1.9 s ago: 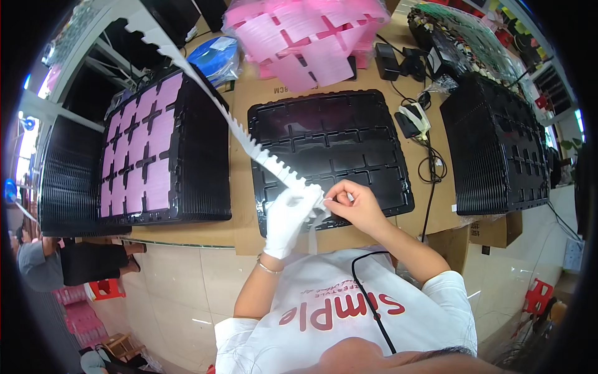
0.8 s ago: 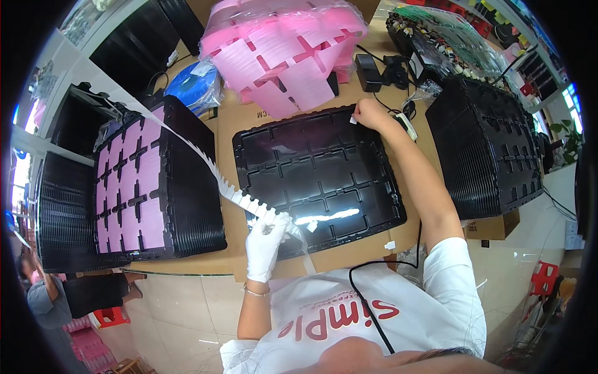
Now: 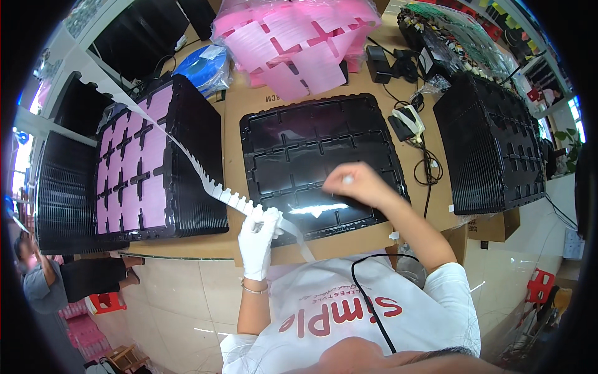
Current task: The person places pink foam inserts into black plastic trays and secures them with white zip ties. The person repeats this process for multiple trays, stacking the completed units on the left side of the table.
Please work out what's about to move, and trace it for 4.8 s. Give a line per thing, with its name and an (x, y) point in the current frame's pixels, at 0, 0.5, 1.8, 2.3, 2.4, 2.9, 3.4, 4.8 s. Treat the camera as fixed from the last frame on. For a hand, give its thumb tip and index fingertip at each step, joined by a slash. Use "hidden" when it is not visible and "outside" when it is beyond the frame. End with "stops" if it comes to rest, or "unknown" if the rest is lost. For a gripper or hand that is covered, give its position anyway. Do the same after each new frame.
long white strip of adhesive tabs: (203, 178) (209, 178) (254, 154) (267, 145) (266, 145) (257, 149) (253, 147) (190, 143)
pink foam insert sheet: (292, 51) (292, 51) (292, 51) (292, 51) (292, 51) (292, 51) (292, 51) (312, 78)
small white adhesive tab: (316, 212) (318, 208) hidden (383, 198) (383, 197) (383, 198) (387, 198) hidden
left hand: (273, 214)/(270, 208) (288, 220)/(285, 210) (341, 207)/(340, 207) (342, 210)/(340, 212) (342, 210)/(341, 209) (339, 211)/(336, 206) (341, 222)/(340, 219) (223, 117)/(237, 116)
right hand: (328, 188)/(327, 185) (326, 204)/(335, 198) (376, 223)/(377, 220) (385, 195)/(391, 194) (385, 195)/(390, 193) (385, 194)/(390, 192) (423, 223)/(425, 218) (392, 91)/(389, 90)

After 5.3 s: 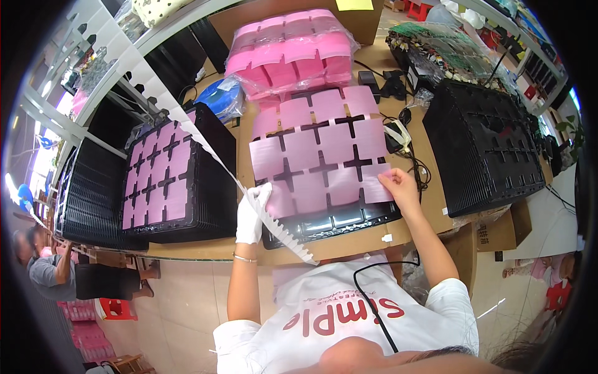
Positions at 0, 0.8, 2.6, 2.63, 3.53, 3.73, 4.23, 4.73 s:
black plastic tray: (327, 194) (327, 194) (327, 194) (327, 194) (322, 204) (319, 212) (166, 168) (155, 173)
pink foam insert sheet: (320, 150) (320, 177) (324, 177) (323, 176) (322, 201) (319, 209) (165, 166) (155, 172)
left hand: (268, 188)/(270, 194) (263, 205)/(251, 193) (284, 196)/(285, 186) (283, 199)/(284, 189) (263, 256)/(250, 256) (263, 266)/(264, 267) (111, 218)/(117, 221) (205, 202)/(197, 177)
right hand: (379, 177)/(381, 175) (385, 182)/(391, 170) (368, 180)/(364, 172) (370, 182)/(366, 174) (385, 233)/(383, 215) (395, 231)/(394, 213) (385, 222)/(380, 206) (365, 224)/(361, 210)

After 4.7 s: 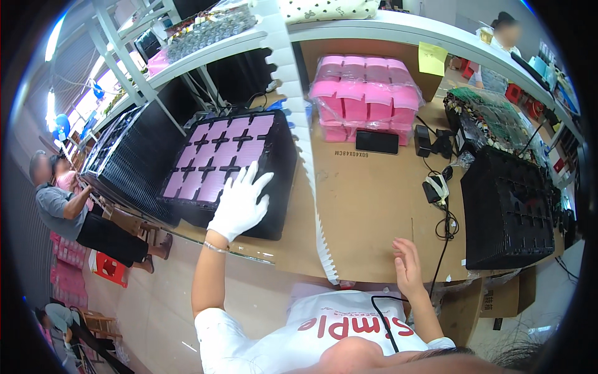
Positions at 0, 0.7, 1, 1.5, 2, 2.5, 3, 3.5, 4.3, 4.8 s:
stack of black plastic trays: (517, 206) (517, 206) (517, 206) (517, 206) (519, 205) (519, 212) (434, 219) (364, 208) (362, 201) (365, 202)
left hand: (267, 199)/(266, 174) (360, 221)/(310, 208) (261, 196)/(264, 181) (471, 237)/(475, 230) (495, 240)/(520, 222) (497, 259)/(512, 273) (330, 257)/(339, 259) (286, 268)/(288, 249) (295, 254)/(287, 229) (286, 246)/(287, 234)
right hand: (397, 257)/(397, 244) (337, 298)/(341, 292) (432, 293)/(432, 289) (505, 272)/(500, 263) (516, 264)/(511, 255) (525, 230)/(522, 219) (482, 233)/(475, 222) (411, 222)/(401, 213) (421, 252)/(408, 239) (424, 272)/(393, 272)

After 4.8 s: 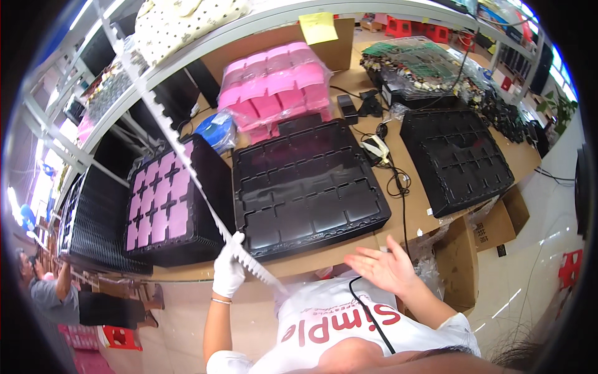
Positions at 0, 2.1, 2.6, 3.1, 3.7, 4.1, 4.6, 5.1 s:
long white strip of adhesive tabs: (189, 168) (208, 198) (230, 173) (216, 181) (211, 186) (200, 186) (196, 176) (198, 176)
small white adhesive tab: hidden hidden hidden hidden (265, 233) (321, 136) (338, 135) (336, 136)
left hand: (245, 257)/(242, 246) (247, 233)/(249, 232) (255, 233)/(255, 230) (254, 232)/(254, 228) (255, 225)/(254, 227) (249, 221)/(248, 223) (253, 223)/(252, 225) (256, 223)/(253, 224)
right hand: (388, 236)/(357, 247) (255, 167)/(257, 164) (257, 159)/(260, 155) (252, 163)/(254, 161) (271, 234)/(271, 230) (322, 139)/(326, 138) (339, 134)/(343, 131) (337, 136)/(341, 134)

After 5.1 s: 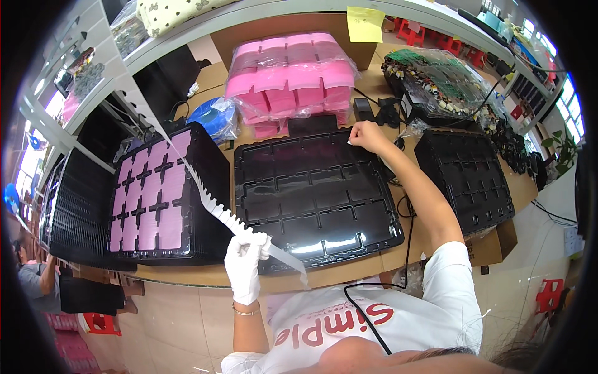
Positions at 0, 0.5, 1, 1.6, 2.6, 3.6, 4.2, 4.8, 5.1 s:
long white strip of adhesive tabs: (194, 176) (209, 196) (200, 208) (208, 207) (212, 206) (227, 177) (233, 172) stops
small white adhesive tab: hidden hidden (259, 270) (263, 249) stops
left hand: (260, 237)/(257, 238) (266, 248)/(262, 248) (244, 255)/(241, 251) (246, 255)/(243, 251) (244, 260)/(243, 255) (309, 234)/(306, 233) (311, 237)/(306, 232) stops
right hand: (350, 143)/(354, 140) (300, 223)/(294, 222) (268, 272)/(269, 268) (265, 245)/(266, 239) (285, 254)/(284, 252) (381, 223)/(386, 221) (379, 224)/(386, 221) (380, 233)/(383, 230) (379, 226)/(385, 219)

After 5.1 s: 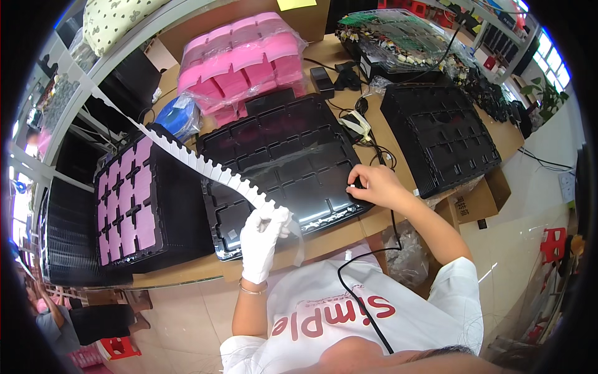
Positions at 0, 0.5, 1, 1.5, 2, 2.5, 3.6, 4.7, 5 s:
long white strip of adhesive tabs: (192, 160) (193, 161) (193, 158) (160, 189) (156, 146) stops
pink foam insert sheet: hidden hidden hidden (236, 47) (236, 47) (233, 48) (250, 113) (273, 171) (272, 170)
left hand: (282, 213)/(277, 208) (282, 214)/(276, 206) (283, 214)/(276, 206) (294, 278)/(290, 273) (295, 278)/(290, 274) (191, 260)/(193, 254) (169, 158)/(195, 143) (235, 218)/(213, 205) (237, 221)/(211, 206)
right hand: (352, 190)/(358, 182) (353, 187)/(358, 184) (356, 196)/(362, 193) (429, 243)/(432, 242) (309, 88)/(309, 81) (246, 34)/(250, 32) (319, 96)/(314, 96) (348, 187)/(349, 162) (348, 185)/(349, 158)

